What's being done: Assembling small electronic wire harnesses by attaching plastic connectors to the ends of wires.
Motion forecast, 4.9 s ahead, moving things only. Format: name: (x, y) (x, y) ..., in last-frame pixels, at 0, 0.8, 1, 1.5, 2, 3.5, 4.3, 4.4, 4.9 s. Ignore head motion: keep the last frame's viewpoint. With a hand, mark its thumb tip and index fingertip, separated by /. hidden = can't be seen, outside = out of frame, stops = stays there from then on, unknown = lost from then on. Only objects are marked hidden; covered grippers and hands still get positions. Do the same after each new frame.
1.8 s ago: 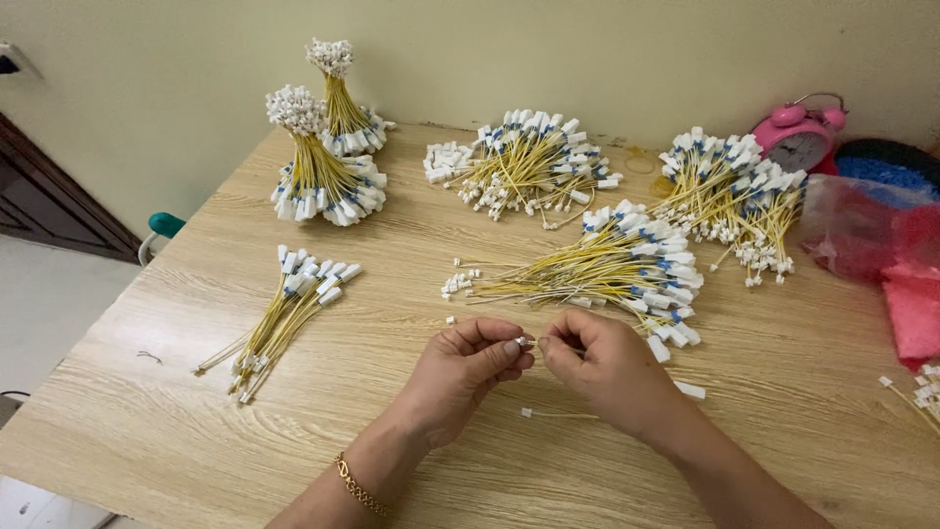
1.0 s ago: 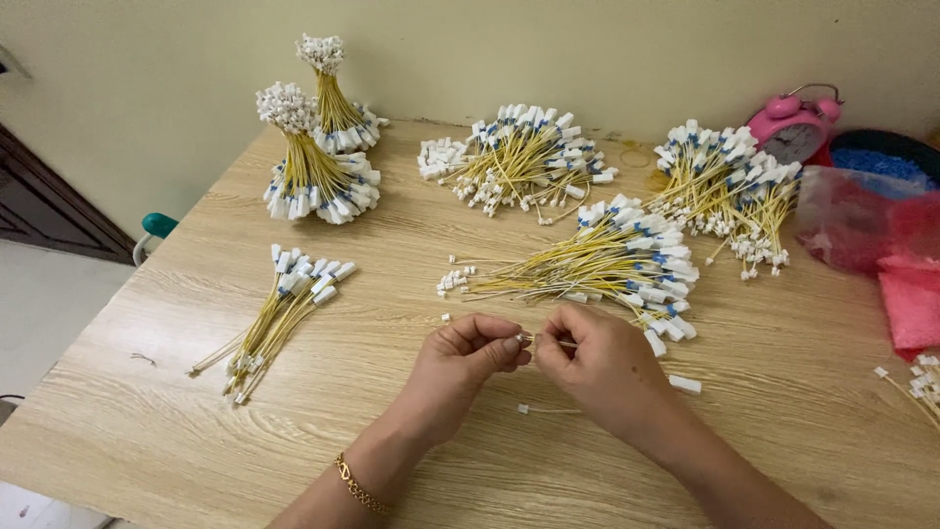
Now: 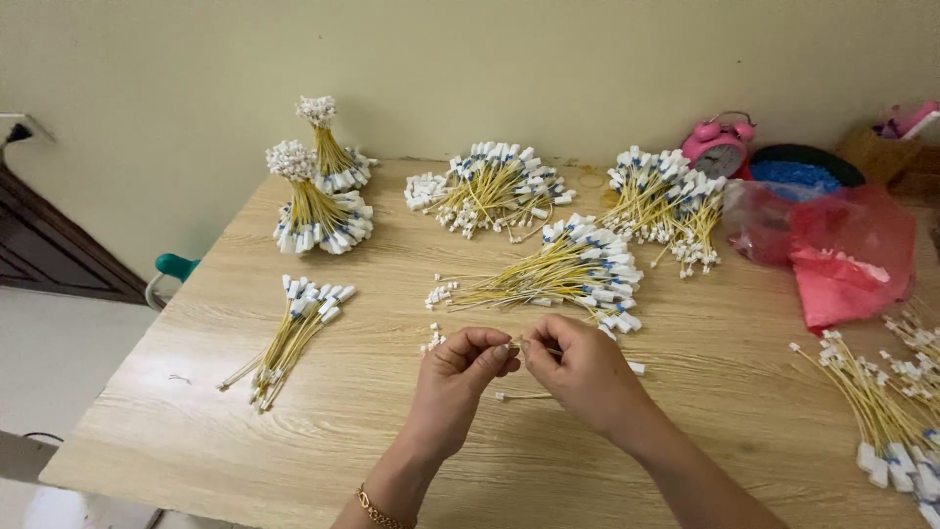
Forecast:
yellow wire with white and blue plug: (579, 354) (567, 350) (573, 353) (587, 361) (578, 358) (541, 411) stops
yellow wire with white and blue plug: hidden hidden hidden hidden hidden (547, 352) (529, 358) (548, 361) (549, 357)
tiny white connector housing: (510, 347) (500, 346) (505, 350) (526, 353) (525, 353) hidden (494, 411) stops
left hand: (505, 351)/(510, 348) (490, 348)/(495, 342) (500, 353)/(504, 347) (521, 354)/(524, 351) (518, 354)/(523, 349) (526, 369)/(520, 330) (506, 366)/(509, 370) (510, 368)/(513, 370) (494, 361)/(502, 357)
right hand: (526, 348)/(535, 359) (512, 350)/(516, 357) (521, 355)/(523, 358) (540, 354)/(542, 361) (532, 352)/(535, 360) (590, 361)/(599, 340) (544, 367)/(549, 342) (520, 372)/(523, 357) (523, 360)/(524, 362)

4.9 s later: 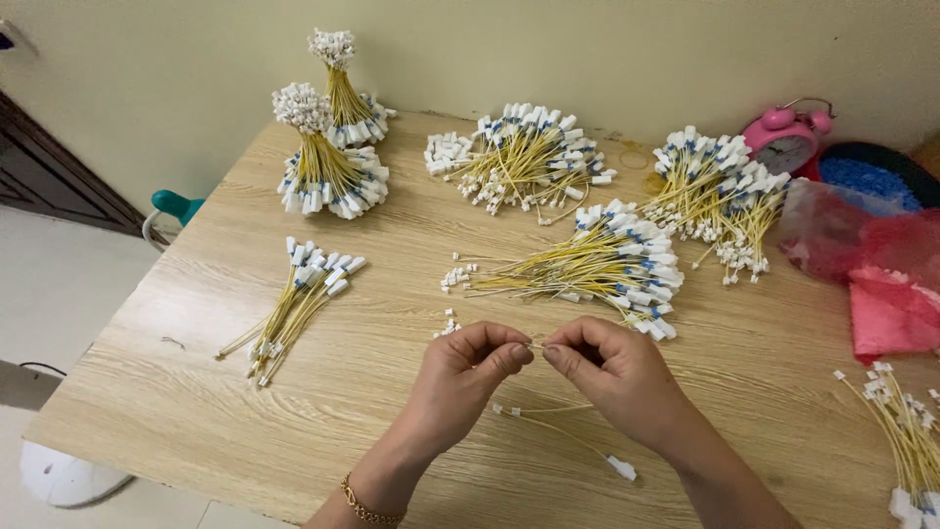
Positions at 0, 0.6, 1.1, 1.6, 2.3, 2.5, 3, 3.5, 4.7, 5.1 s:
yellow wire with white and blue plug: (580, 351) (589, 353) (603, 372) (596, 375) (601, 368) (600, 368) (601, 371) (602, 373) (556, 422) (556, 422)
left hand: (519, 350)/(527, 345) (520, 349)/(525, 350) (480, 353)/(491, 348) (468, 340)/(462, 326) (504, 353)/(512, 345) (510, 355)/(526, 348) (515, 355)/(540, 352) (517, 353)/(539, 353) (498, 381)/(507, 371) (522, 386)/(528, 367)
right hand: (551, 351)/(551, 354) (550, 353)/(546, 359) (552, 366)/(560, 375) (549, 369)/(555, 381) (548, 358)/(553, 371) (550, 361)/(559, 374) (552, 360)/(563, 373) (548, 367)/(562, 367) (648, 341)/(651, 344) (659, 318)/(656, 301)

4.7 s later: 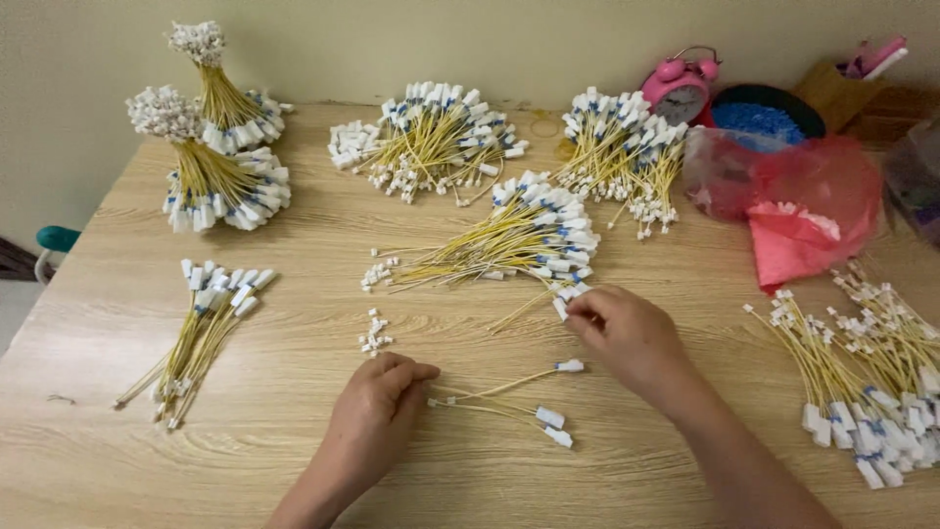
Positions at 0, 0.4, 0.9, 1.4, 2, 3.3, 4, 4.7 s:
yellow wire with white and blue plug: hidden hidden (523, 276) (485, 343) (481, 358) (518, 360) (517, 358) (509, 359)
left hand: (424, 387)/(433, 374) (447, 388)/(452, 367) (460, 371)/(458, 349) (479, 352)/(480, 349) (441, 368)/(450, 365) (332, 347)/(332, 329) (358, 317)/(356, 314) (426, 368)/(429, 355)
right hand: (568, 318)/(573, 320) (578, 292)/(574, 275) (573, 299)/(577, 288) (535, 353)/(525, 324) (455, 367)/(460, 351) (478, 361)/(482, 365) (472, 358)/(477, 366) (462, 358)/(467, 366)

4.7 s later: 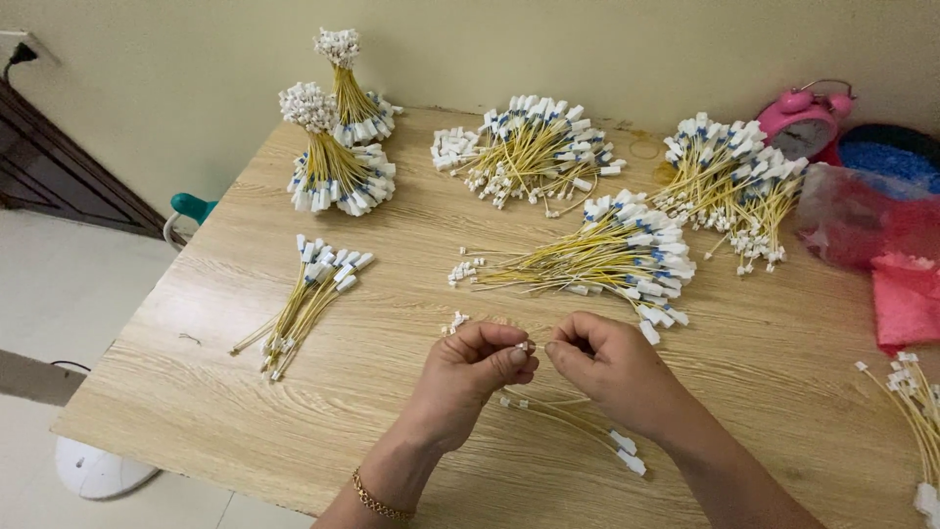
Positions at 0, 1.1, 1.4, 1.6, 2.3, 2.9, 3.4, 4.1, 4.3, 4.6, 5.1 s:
yellow wire with white and blue plug: (602, 356) (614, 362) (612, 365) (601, 368) (579, 413) stops
yellow wire with white and blue plug: hidden hidden hidden hidden (608, 287) (632, 284) (638, 275) (569, 332) (569, 333) (538, 336) (593, 334)
left hand: (516, 351)/(519, 341) (524, 355)/(527, 345) (529, 356)/(534, 349) (521, 369)/(525, 362) (528, 354)/(525, 324) (581, 333)/(585, 294) (574, 319)/(569, 268) (557, 331)/(559, 333) (558, 334)/(553, 311) (585, 341)/(582, 343) (505, 343)/(514, 354)
right hand: (552, 348)/(554, 358) (552, 354)/(559, 358) (548, 352)/(548, 359) (546, 360)/(549, 364) (657, 323)/(676, 319) (696, 310)/(699, 292) (730, 302)/(746, 287) (645, 342)/(647, 323) (641, 339)/(645, 318) (619, 352)/(624, 330) (686, 338)/(688, 320)

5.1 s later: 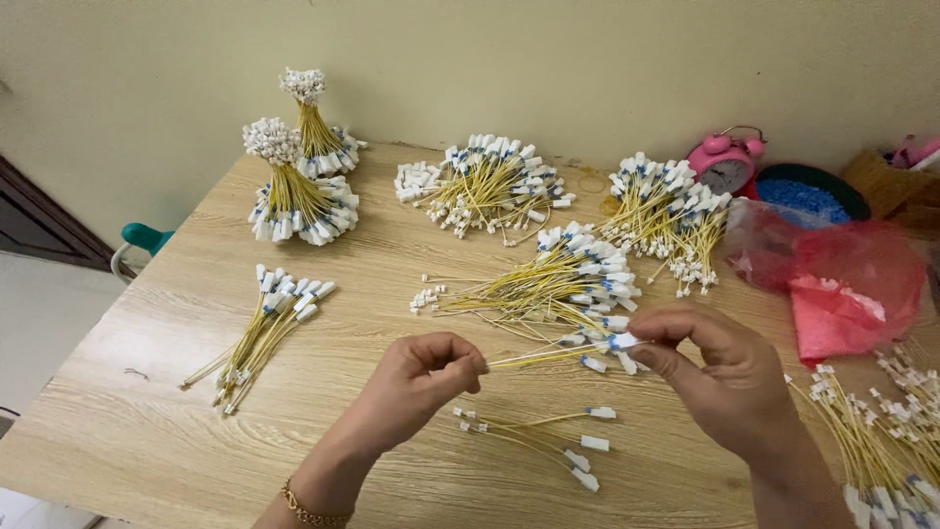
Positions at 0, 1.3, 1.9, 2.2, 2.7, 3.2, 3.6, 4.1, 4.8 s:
yellow wire with white and blue plug: (555, 353) (570, 358) (567, 357) (571, 353) (569, 357) (570, 358) (564, 363) (567, 377) (570, 375)
left hand: (473, 364)/(482, 375) (494, 355)/(508, 355) (496, 343)/(501, 350) (489, 344)/(500, 340) (492, 346)/(501, 351) (491, 343)/(502, 353) (426, 336)/(435, 337) (440, 363)/(438, 348) (470, 349)/(487, 342)
right hand: (639, 355)/(640, 338) (528, 358)/(531, 361) (520, 352)/(522, 354) (527, 348)/(525, 355) (522, 354)/(521, 359) (520, 356)/(523, 361) (514, 363)/(519, 369) (518, 370)/(520, 374) (515, 373)/(520, 377)

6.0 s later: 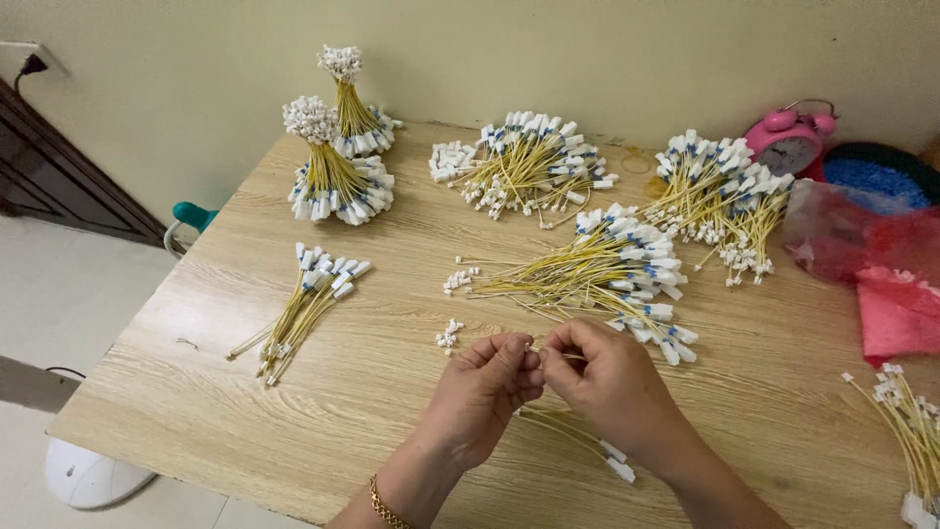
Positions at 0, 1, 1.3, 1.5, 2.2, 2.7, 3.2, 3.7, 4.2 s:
yellow wire with white and blue plug: (605, 363) (607, 366) (605, 368) (617, 366) (567, 427) stops
yellow wire with white and blue plug: hidden hidden hidden hidden (573, 319) (577, 352) (570, 354) (586, 352) (594, 356)
left hand: (513, 339)/(526, 348) (526, 344)/(528, 335) (522, 346)/(525, 333) (521, 355)/(525, 335) (533, 394)/(534, 374) (597, 362)/(597, 361) (535, 357)/(540, 362) (521, 351)/(532, 343) (525, 352)/(530, 350)
right hand: (546, 358)/(554, 359) (547, 359)/(550, 366) (548, 356)/(553, 363) (569, 352)/(563, 356) (614, 352)/(624, 343) (625, 378)/(633, 355) (592, 367)/(592, 326) (556, 354)/(557, 351) (557, 354)/(557, 357)

